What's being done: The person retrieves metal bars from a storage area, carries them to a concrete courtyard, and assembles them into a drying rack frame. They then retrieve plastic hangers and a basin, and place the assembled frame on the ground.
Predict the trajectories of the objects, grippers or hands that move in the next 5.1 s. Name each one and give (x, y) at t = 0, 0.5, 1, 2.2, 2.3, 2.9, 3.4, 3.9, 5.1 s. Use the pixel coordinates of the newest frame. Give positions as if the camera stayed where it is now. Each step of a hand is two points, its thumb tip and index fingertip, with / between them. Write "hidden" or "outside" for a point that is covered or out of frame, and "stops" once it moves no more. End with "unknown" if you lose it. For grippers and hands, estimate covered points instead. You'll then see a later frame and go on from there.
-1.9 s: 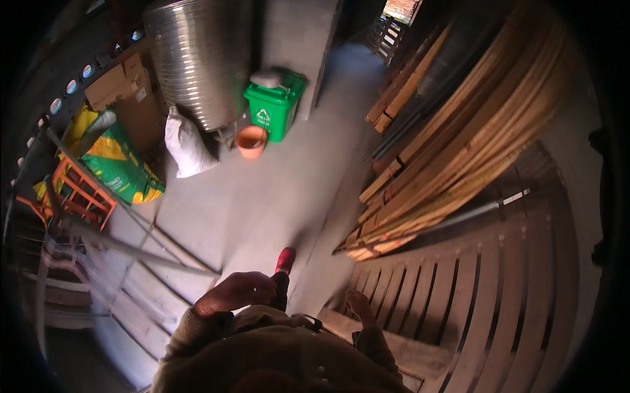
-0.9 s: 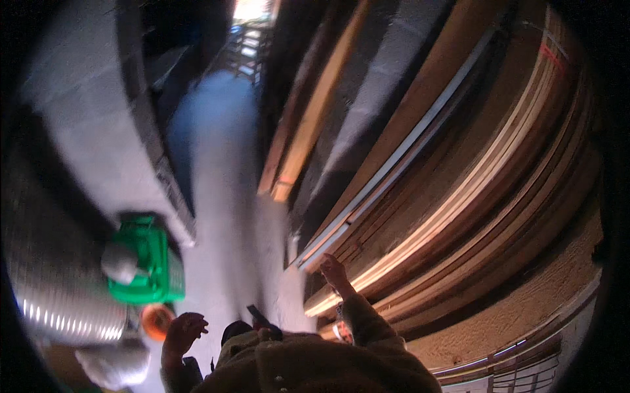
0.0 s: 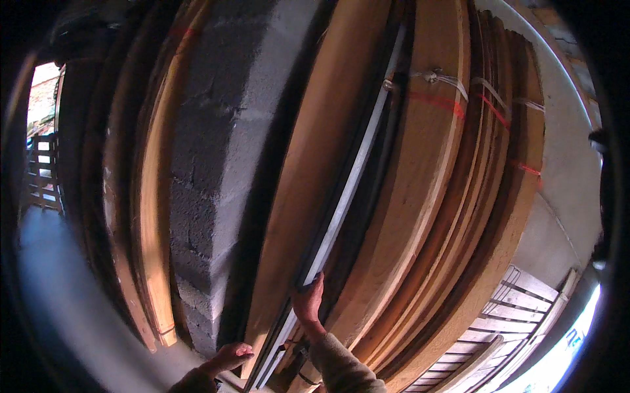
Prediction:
gray folding metal drying rack: (349, 182) (339, 204) (279, 256) (409, 324) (432, 339) (518, 367) (539, 354) (553, 350) hidden
left hand: (253, 355)/(250, 350) (271, 341)/(261, 318) (265, 337)/(259, 315) outside/(304, 384) outside outside outside/(503, 391) (522, 380)/(530, 373) unknown
right hand: (293, 285)/(319, 272) (289, 292)/(313, 274) (282, 320)/(301, 298) (363, 390)/(370, 377) outside/(394, 392) outside (534, 382)/(539, 380) unknown

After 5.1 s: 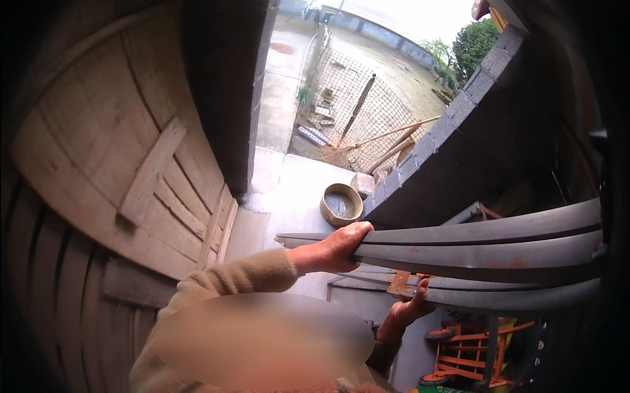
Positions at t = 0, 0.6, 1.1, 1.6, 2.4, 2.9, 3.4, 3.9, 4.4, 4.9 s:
gray folding metal drying rack: (443, 257) (412, 143) (393, 120) (361, 84) (339, 58) (299, 30) (260, 14) (230, 12) (231, 11) (233, 9)
left hand: (359, 257)/(373, 234) (357, 131)/(365, 119) (355, 103)/(363, 98) (334, 78)/(340, 74) (315, 55)/(320, 52) (276, 40)/(277, 36) (249, 28)/(248, 26) (228, 25)/(227, 24) (223, 21)/(222, 20) (223, 16)/(222, 15)
right hand: (426, 286)/(432, 278) (396, 159)/(412, 166) (380, 138)/(390, 143) (350, 96)/(358, 98) (332, 67)/(337, 68) (289, 40)/(291, 38) (260, 25)/(261, 23) (249, 20)/(248, 19) (254, 15)/(254, 15) (252, 13)/(252, 13)

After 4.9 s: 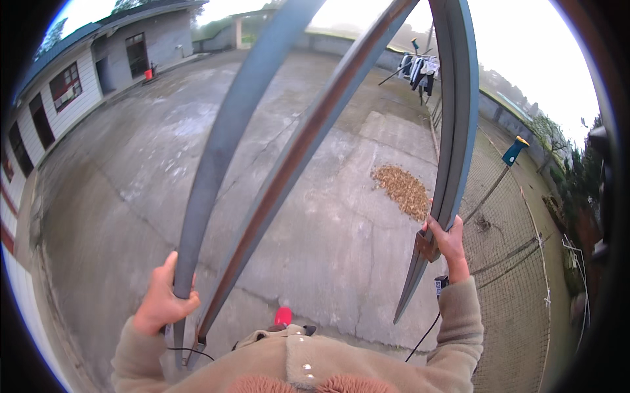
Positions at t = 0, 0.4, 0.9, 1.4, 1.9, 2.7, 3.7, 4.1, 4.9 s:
gray folding metal drying rack: (290, 162) (317, 91) (326, 60) (349, 53) (364, 50) (379, 53) (394, 54) (398, 56) (385, 63)
left hand: (193, 295)/(189, 277) (253, 135)/(252, 128) (297, 78)/(297, 78) (329, 63)/(330, 64) (350, 57)/(351, 57) (368, 57)/(368, 56) (376, 64)/(376, 63) stops
right hand: (429, 221)/(430, 221) (412, 131)/(414, 125) (390, 82)/(393, 79) (395, 66)/(398, 65) (398, 61)/(400, 60) (397, 63)/(398, 63) (394, 67)/(397, 65) (398, 68)/(402, 66) (406, 62)/(408, 61)

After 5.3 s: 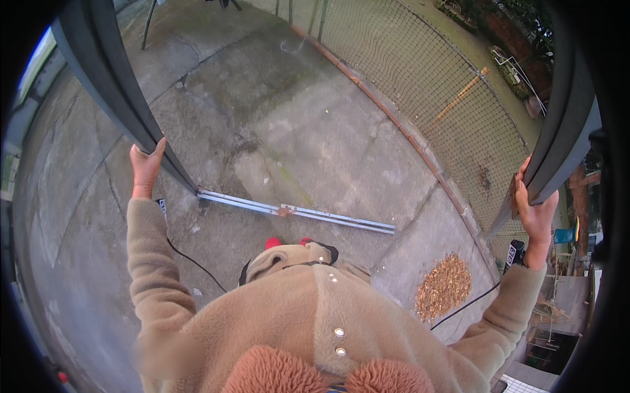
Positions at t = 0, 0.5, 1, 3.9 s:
gray folding metal drying rack: (285, 211) (298, 201) (301, 126) (159, 11)
left hand: (163, 138)/(161, 134) (187, 151)/(186, 147) (216, 158)/(208, 139) (91, 5)/outside
right hand: (521, 183)/(525, 166) (518, 188)/(529, 172) (193, 148)/(223, 85) unknown

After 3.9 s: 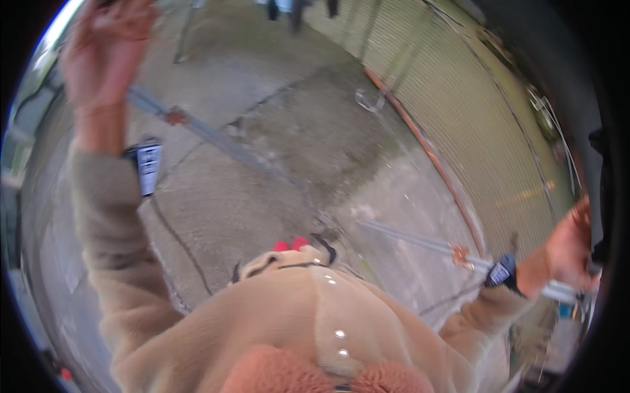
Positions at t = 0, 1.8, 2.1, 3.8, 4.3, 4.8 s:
gray folding metal drying rack: (461, 256) outside outside (540, 141) (537, 100) hidden

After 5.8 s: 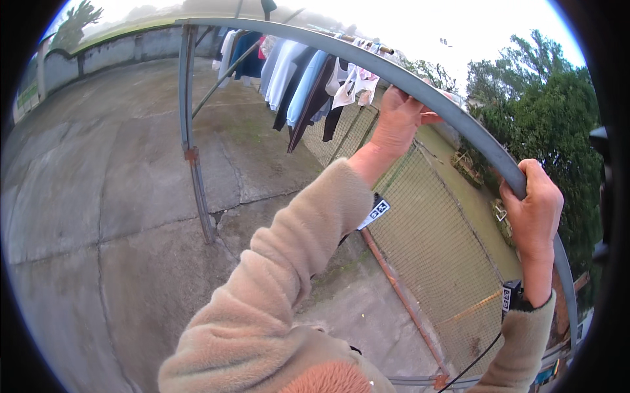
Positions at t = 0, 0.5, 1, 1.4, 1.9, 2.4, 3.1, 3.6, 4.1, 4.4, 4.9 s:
gray folding metal drying rack: (433, 100) (423, 157) (425, 292) (401, 284) (428, 271) (386, 238) (422, 311) (439, 339) (423, 358) (408, 382) (408, 276)
left hand: (426, 80)/(435, 87) (413, 97)/(415, 106) (401, 95)/(401, 102) (393, 101)/(392, 107) (386, 117)/(388, 128) (317, 278)/(317, 282) (317, 271)/(342, 248) (379, 302)/(399, 252) (423, 309)/(397, 295) (430, 337)/(406, 319) (435, 271)/(441, 283)
right hand: (513, 180)/(522, 170) (536, 247)/(542, 257) (420, 361)/(443, 358) (394, 275)/(410, 273) (413, 303)/(422, 293) (501, 366)/(520, 348) unknown

